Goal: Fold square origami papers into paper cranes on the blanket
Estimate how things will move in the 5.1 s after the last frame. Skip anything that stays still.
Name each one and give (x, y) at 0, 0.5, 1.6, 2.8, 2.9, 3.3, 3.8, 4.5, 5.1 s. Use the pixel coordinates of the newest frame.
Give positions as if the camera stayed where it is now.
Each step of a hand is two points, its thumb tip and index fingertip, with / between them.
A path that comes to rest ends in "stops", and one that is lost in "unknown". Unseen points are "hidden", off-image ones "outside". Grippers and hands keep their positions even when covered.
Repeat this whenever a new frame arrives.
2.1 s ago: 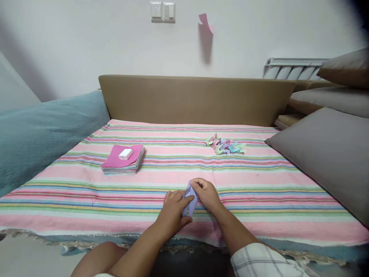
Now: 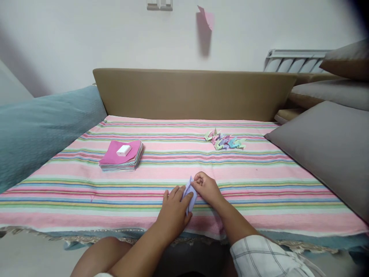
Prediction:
right hand: (192, 182)/(193, 181) (193, 187)/(188, 186) (194, 188)/(190, 182) (194, 183)/(195, 190) (194, 184)/(195, 191) (193, 186)/(194, 191) (193, 184)/(194, 190) (193, 185)/(195, 190) (193, 186)/(192, 185)

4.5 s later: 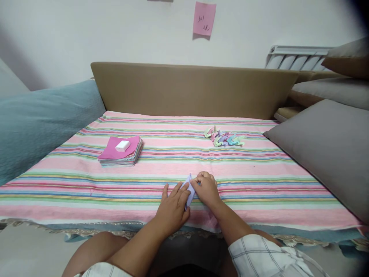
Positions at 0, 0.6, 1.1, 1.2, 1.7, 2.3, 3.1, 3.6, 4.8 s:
left hand: (186, 206)/(192, 195) (186, 207)/(192, 195) (187, 207)/(192, 194) (187, 207)/(192, 194) (186, 207)/(192, 194) (186, 214)/(188, 191) (183, 216)/(187, 196) (182, 216)/(187, 196) (184, 201)/(185, 197)
right hand: (192, 180)/(193, 186) (191, 182)/(190, 181) (192, 181)/(190, 174) (192, 182)/(189, 176) (192, 184)/(184, 178) (193, 183)/(186, 176) (194, 182)/(187, 176) (195, 194)/(187, 196) (197, 212)/(184, 211)

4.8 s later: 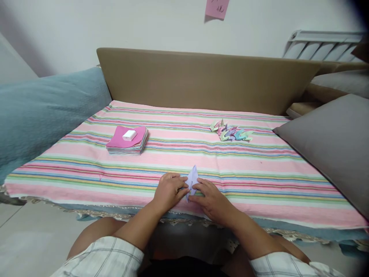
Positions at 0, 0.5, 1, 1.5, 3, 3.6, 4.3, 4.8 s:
lavender origami paper: (192, 182) (192, 182) (193, 182) (192, 183) (193, 184) (193, 182) (192, 188) (191, 191)
left hand: (188, 191)/(189, 187) (188, 193)/(188, 186) (186, 197)/(188, 186) (183, 204)/(189, 188) (188, 190)/(193, 182) (186, 189)/(191, 181) (192, 174)/(190, 175) (191, 176)/(189, 178)
right hand: (201, 201)/(188, 199) (201, 202)/(188, 201) (202, 201)/(190, 201) (201, 200)/(190, 201) (198, 178)/(190, 171) (197, 169)/(195, 165) (192, 173)/(193, 161) (191, 172)/(191, 176)

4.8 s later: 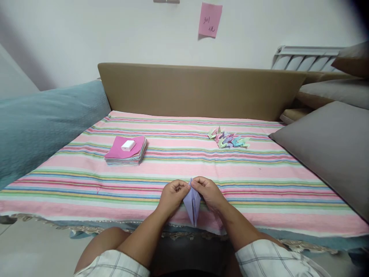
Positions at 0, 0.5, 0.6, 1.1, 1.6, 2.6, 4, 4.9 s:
left hand: (192, 186)/(189, 189) (191, 185)/(189, 184) (191, 185)/(189, 185) (191, 185)/(188, 186) (190, 186)/(186, 188) (187, 182)/(182, 186) (188, 181)/(186, 187) (197, 193)/(189, 192)
right hand: (191, 182)/(191, 186) (190, 184)/(190, 191) (190, 184)/(189, 191) (190, 186)/(189, 193) (188, 188)/(187, 194) (188, 188)/(186, 192) (188, 189)/(189, 194) (194, 181)/(192, 186)

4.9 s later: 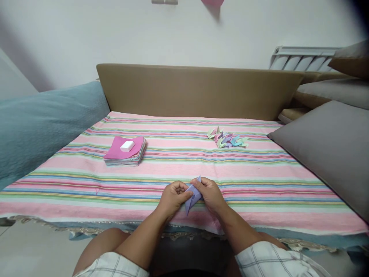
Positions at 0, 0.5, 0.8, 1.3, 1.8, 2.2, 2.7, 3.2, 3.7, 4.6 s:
lavender origami paper: (193, 195) (194, 197) (194, 197) (192, 200) (195, 196) (197, 193) (199, 189) (197, 192) stops
left hand: (196, 193)/(188, 192) (196, 194)/(189, 192) (196, 194)/(189, 193) (194, 188)/(190, 193) (194, 189)/(191, 190) (196, 196)/(192, 188) (195, 201)/(190, 188) (193, 204)/(199, 194) (191, 206)/(201, 197) (195, 209)/(201, 198)
right hand: (193, 181)/(191, 186) (194, 179)/(190, 185) (196, 177)/(192, 182) (193, 180)/(188, 185) (198, 176)/(193, 181) (201, 172)/(197, 176) (203, 170)/(200, 173) (192, 176)/(192, 172) (201, 181)/(196, 179) (202, 191)/(197, 187)

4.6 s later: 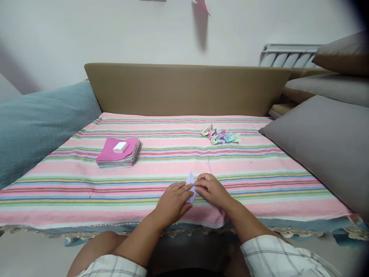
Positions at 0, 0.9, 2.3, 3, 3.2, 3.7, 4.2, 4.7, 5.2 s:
left hand: (190, 206)/(196, 195) (190, 206)/(195, 194) (191, 206)/(195, 195) (191, 206)/(195, 195) (191, 206)/(195, 195) (191, 207)/(195, 194) (192, 214)/(194, 195) (192, 220)/(194, 195) (189, 203)/(195, 195)
right hand: (196, 188)/(192, 185) (196, 183)/(191, 179) (204, 189)/(195, 191) (201, 194)/(194, 195) (201, 195)/(194, 196) (202, 201)/(193, 198) (202, 207)/(192, 204) (201, 211)/(191, 207) (204, 211)/(192, 207)

